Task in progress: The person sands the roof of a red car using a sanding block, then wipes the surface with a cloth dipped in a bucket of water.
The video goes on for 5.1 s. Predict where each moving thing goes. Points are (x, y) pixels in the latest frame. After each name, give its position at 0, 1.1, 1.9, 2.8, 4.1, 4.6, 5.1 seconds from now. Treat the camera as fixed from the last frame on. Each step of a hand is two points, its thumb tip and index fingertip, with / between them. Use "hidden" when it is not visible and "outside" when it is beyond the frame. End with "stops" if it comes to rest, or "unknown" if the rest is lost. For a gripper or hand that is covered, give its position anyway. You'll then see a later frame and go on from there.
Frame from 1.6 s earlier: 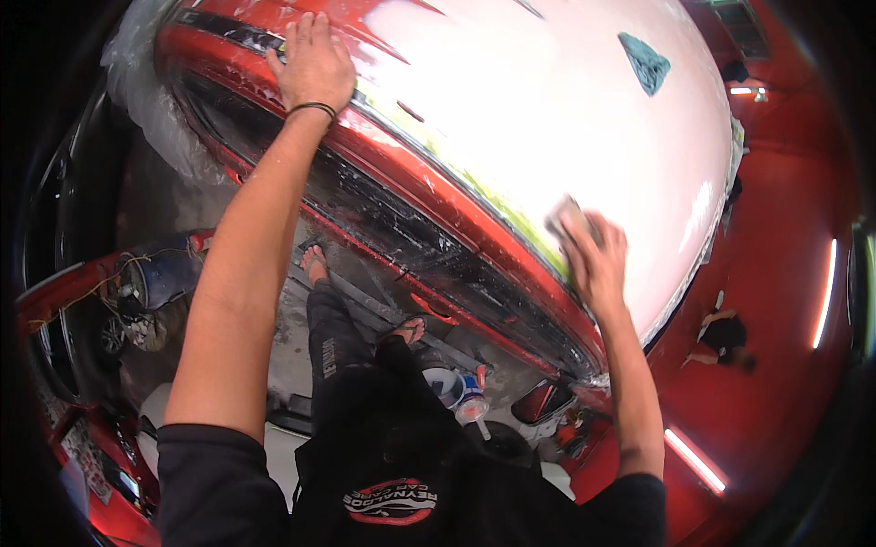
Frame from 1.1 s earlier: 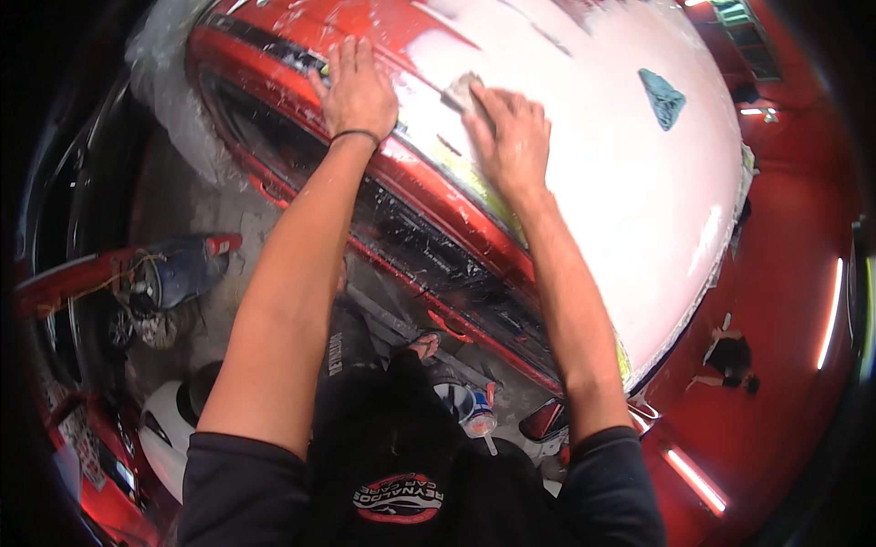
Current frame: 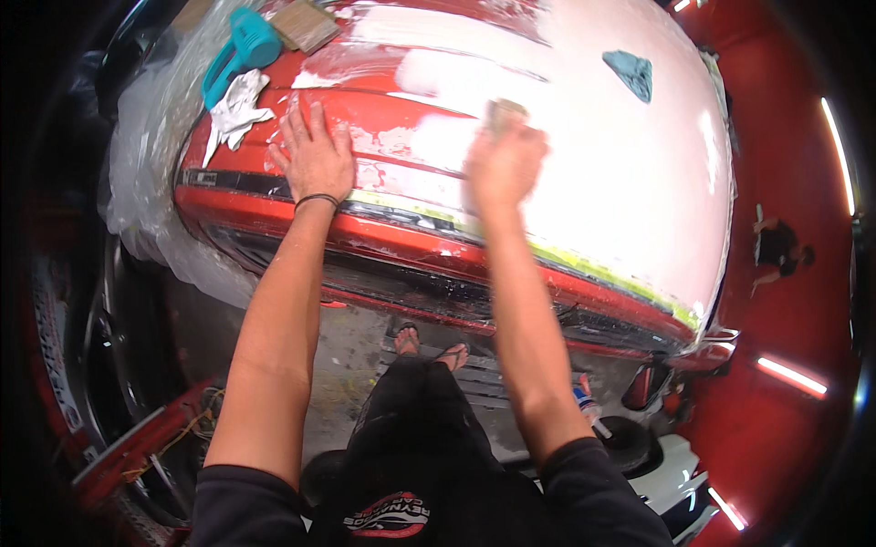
gray-brown sanding block: (504, 123) (403, 141) (473, 139) (606, 180) (545, 105) (549, 101) (442, 67)
left hand: (335, 130)/(306, 106) (406, 158)/(425, 138) (479, 157)/(500, 145) (612, 209)/(626, 203) (548, 115)/(568, 108) (564, 118)/(578, 113) (443, 74)/(460, 62)
right hand: (485, 138)/(519, 121) (640, 255)/(652, 242) (643, 256)/(654, 244) (638, 255)/(649, 242) (649, 266)/(658, 252) (646, 260)/(656, 245) (646, 259)/(656, 243)

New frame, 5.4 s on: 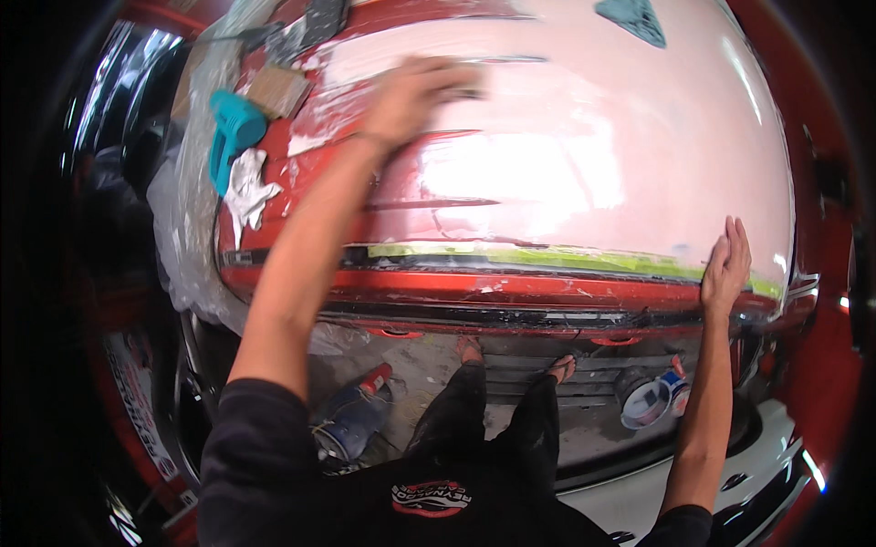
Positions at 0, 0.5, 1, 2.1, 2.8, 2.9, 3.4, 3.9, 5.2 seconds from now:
gray-brown sanding block: (445, 82) (556, 70) (439, 89) (624, 115) (653, 209) (668, 184) (637, 219) (599, 179) (435, 149)
left hand: (451, 94)/(467, 76) (581, 83)/(596, 74) (437, 102)/(447, 78) (615, 120)/(639, 111) (664, 220)/(687, 212) (674, 197)/(695, 191) (640, 233)/(667, 219) (607, 186)/(624, 164) (448, 160)/(449, 133)
right hand: (722, 239)/(729, 217) (714, 232)/(720, 211) (705, 237)/(716, 215) (703, 235)/(716, 216) (703, 238)/(713, 215) (705, 238)/(713, 216) (706, 233)/(715, 216) (707, 232)/(715, 215) (718, 231)/(725, 215)

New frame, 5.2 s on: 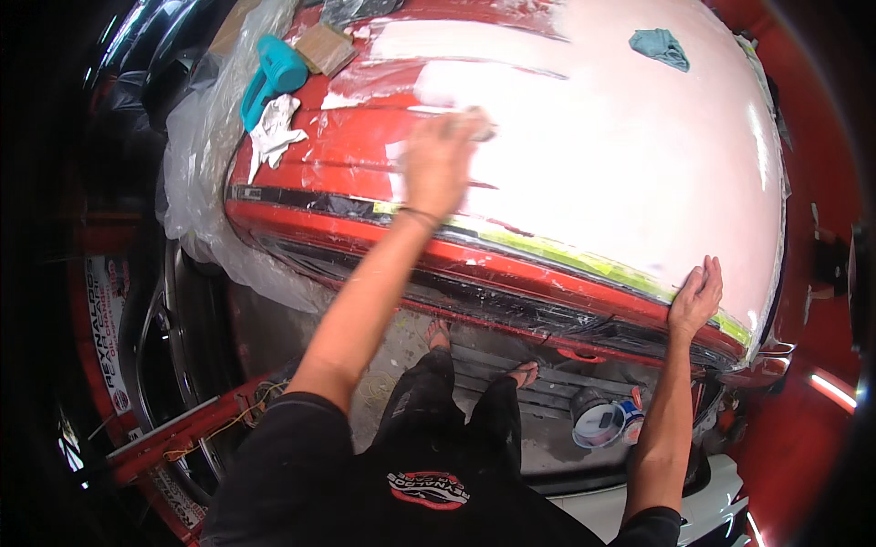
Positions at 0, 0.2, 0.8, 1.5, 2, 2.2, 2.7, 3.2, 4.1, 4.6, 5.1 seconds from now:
gray-brown sanding block: (463, 133) (518, 140) (413, 117) (465, 135) (506, 166) (508, 176) (598, 216) (584, 192) (580, 40) (582, 63) (414, 22)
left hand: (471, 146)/(479, 123) (525, 154)/(542, 138) (428, 134)/(437, 111) (480, 152)/(495, 136) (516, 188)/(536, 176) (513, 197)/(533, 186) (607, 227)/(628, 221) (588, 195)/(615, 185) (589, 53)/(591, 46) (588, 78)/(594, 67) (440, 24)/(432, 23)

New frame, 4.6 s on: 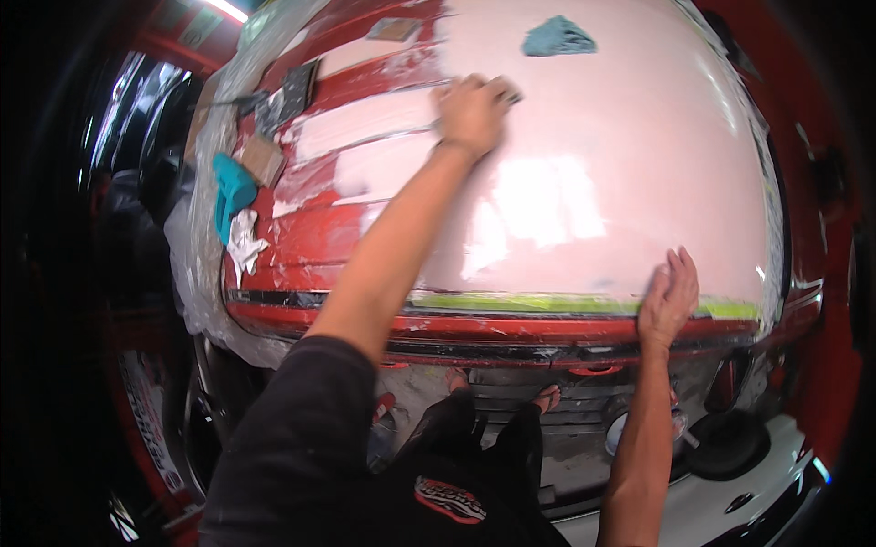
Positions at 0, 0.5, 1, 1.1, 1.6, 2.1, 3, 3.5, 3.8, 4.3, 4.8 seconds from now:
gray-brown sanding block: (490, 96) (336, 110) (327, 106) (339, 113) (326, 126) (308, 138) (303, 120) (483, 83) (317, 131) (405, 103) (378, 108)
left hand: (499, 108)/(504, 94) (357, 105)/(353, 104) (348, 102)/(338, 99) (355, 112)/(346, 110) (337, 126)/(326, 117) (320, 140)/(312, 133) (316, 120)/(307, 115) (482, 96)/(488, 85) (343, 121)/(339, 115) (422, 109)/(424, 101) (396, 112)/(391, 101)

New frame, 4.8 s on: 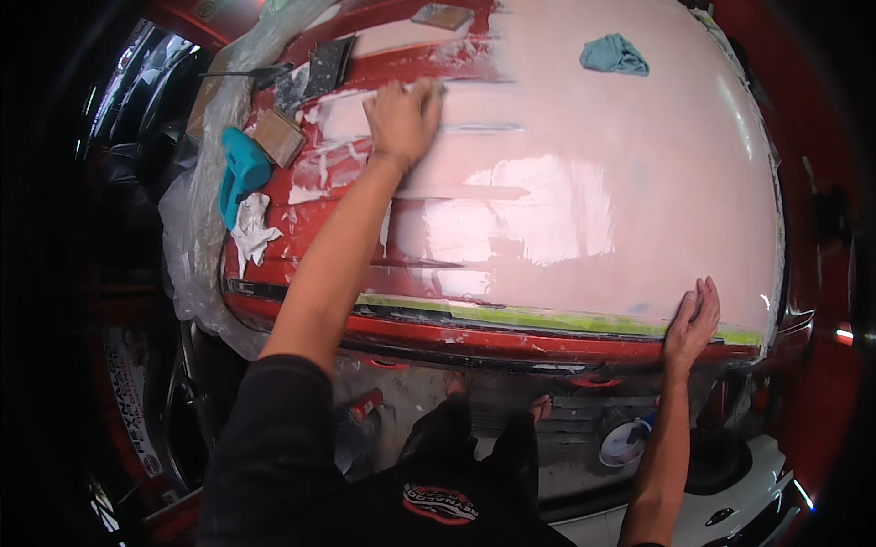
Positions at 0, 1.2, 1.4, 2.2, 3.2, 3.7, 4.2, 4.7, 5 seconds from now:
gray-brown sanding block: (416, 94) (447, 59) (520, 131) (571, 60) (584, 182) (603, 184) (615, 115) (482, 166) (656, 232)
left hand: (436, 102)/(431, 89) (469, 75)/(460, 61) (526, 141)/(528, 121) (583, 73)/(577, 64) (582, 193)/(593, 172) (601, 197)/(609, 177) (613, 139)/(605, 121) (502, 179)/(489, 164) (663, 244)/(655, 226)
right hand: (692, 295)/(701, 281) (682, 296)/(693, 282) (689, 298)/(701, 285) (677, 294)/(690, 279) (678, 294)/(694, 280) (679, 292)/(693, 279) (679, 291)/(693, 276) (679, 281)/(689, 264) (711, 277)/(714, 262)

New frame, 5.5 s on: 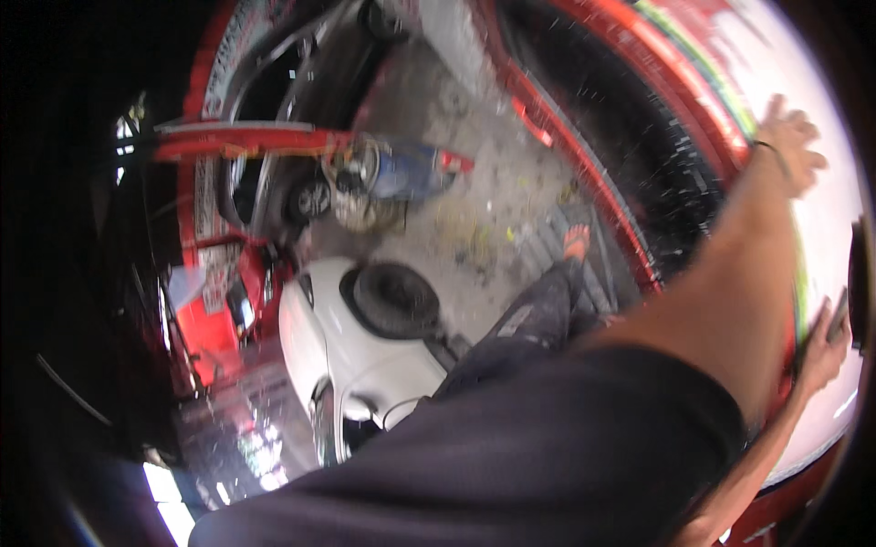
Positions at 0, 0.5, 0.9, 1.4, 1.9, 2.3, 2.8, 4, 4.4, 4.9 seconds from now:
gray-brown sanding block: (836, 317) (843, 340) (832, 206) (828, 260) (751, 70) (729, 58) (736, 70) hidden (818, 203) hidden
left hand: (810, 182)/(820, 158) (743, 54)/(727, 15) (691, 26)/outside (693, 30)/outside (673, 21)/outside (684, 22)/outside (663, 8)/outside (710, 7)/outside outside outside
right hand: (828, 305)/(841, 313) (841, 327)/(849, 342) (824, 215)/(833, 197) (819, 267)/(830, 239) (763, 92)/(755, 64) (738, 85)/(735, 60) (745, 99)/(744, 69) unknown

